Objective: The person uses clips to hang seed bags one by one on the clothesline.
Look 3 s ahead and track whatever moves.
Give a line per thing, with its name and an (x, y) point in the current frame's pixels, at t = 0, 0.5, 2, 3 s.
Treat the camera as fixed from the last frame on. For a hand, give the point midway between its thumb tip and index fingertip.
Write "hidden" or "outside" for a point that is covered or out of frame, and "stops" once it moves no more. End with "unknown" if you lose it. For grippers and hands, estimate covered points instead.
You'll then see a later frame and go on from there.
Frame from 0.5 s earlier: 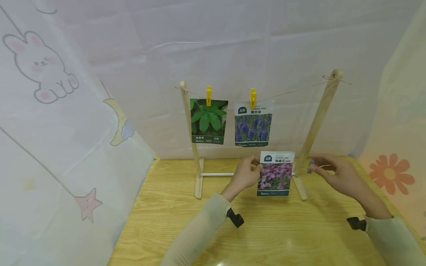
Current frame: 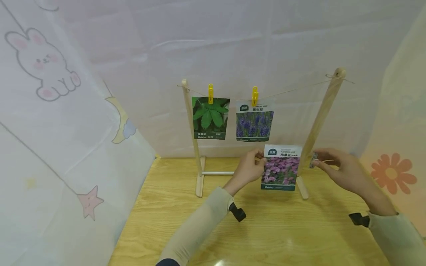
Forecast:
pink flower seed bag: (281, 168) (286, 160) (296, 144) (300, 135)
gray clothes clip: (313, 160) (317, 153) (317, 133) (319, 111)
left hand: (271, 158) (275, 150) (285, 133) (289, 125)
right hand: (320, 158) (323, 152) (324, 128) (327, 107)

